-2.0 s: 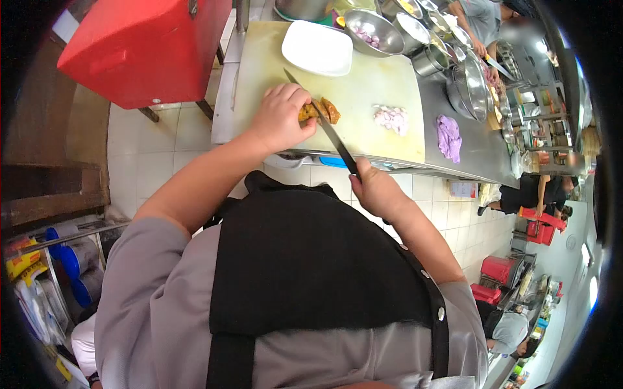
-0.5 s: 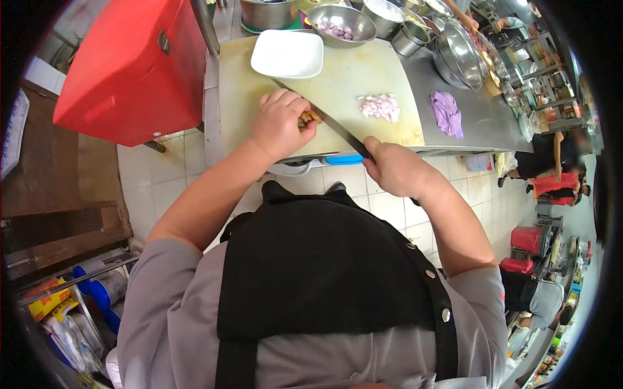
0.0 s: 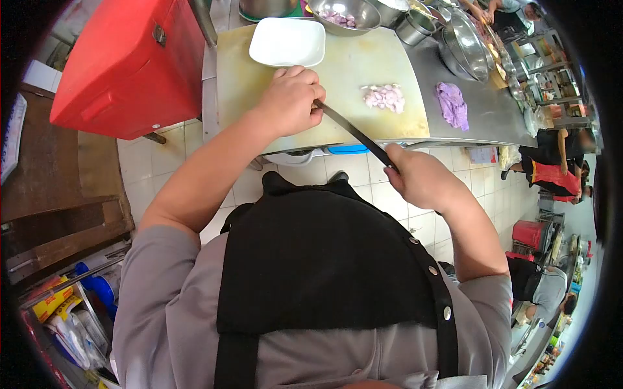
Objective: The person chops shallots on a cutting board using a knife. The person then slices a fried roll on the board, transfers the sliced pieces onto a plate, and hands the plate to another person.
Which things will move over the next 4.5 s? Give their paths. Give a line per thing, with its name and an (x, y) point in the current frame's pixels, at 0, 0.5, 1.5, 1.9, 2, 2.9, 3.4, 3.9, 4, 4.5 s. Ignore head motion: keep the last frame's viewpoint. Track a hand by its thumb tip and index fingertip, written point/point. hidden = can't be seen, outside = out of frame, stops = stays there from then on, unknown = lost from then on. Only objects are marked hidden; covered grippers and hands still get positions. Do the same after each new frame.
long black-handled knife: (352, 130) (339, 131) (314, 128) (312, 131) (298, 120) (311, 127) (309, 132) (286, 117) (288, 118) (384, 79)
left hand: (315, 112)/(319, 103) (313, 117)/(324, 105) (263, 120)/(257, 101) (264, 117)/(263, 106) (265, 118)/(264, 107) (251, 116)/(249, 109) (261, 118)/(258, 107) (263, 117)/(258, 107) (261, 117)/(257, 107) (272, 126)/(263, 113)
right hand: (388, 169)/(394, 160) (368, 168)/(374, 160) (355, 185)/(364, 174) (348, 180)/(357, 169) (332, 166)/(339, 156) (347, 182)/(357, 170) (348, 185)/(355, 173) (314, 156)/(322, 148) (316, 158)/(324, 149) (411, 139)/(413, 119)

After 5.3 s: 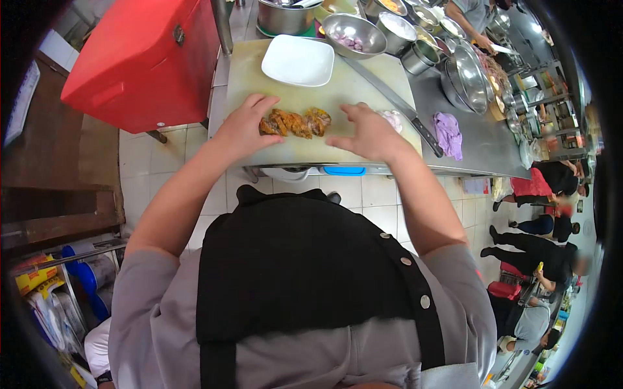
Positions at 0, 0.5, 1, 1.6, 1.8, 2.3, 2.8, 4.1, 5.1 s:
golden fried roll: (295, 123) (290, 123) (292, 123) (301, 64) (298, 64) (299, 63) (341, 139) (428, 369) outside
white square plate: (298, 61) (298, 61) (298, 61) (298, 61) (298, 61) (296, 60) (338, 138) (426, 370) outside
left hand: (277, 139)/(275, 99) (276, 136)/(278, 113) (276, 137)/(282, 109) (285, 78)/(286, 61) (283, 77)/(284, 59) (280, 64)/(279, 45) (283, 112)/(291, 87) (403, 204)/(400, 201) (423, 280)/(420, 270)
right hand: (338, 138)/(346, 110) (302, 138)/(306, 117) (307, 135)/(304, 117) (316, 78)/(312, 61) (312, 72)/(306, 58) (313, 78)/(308, 96) (367, 164)/(355, 179) (414, 375)/(413, 371) outside

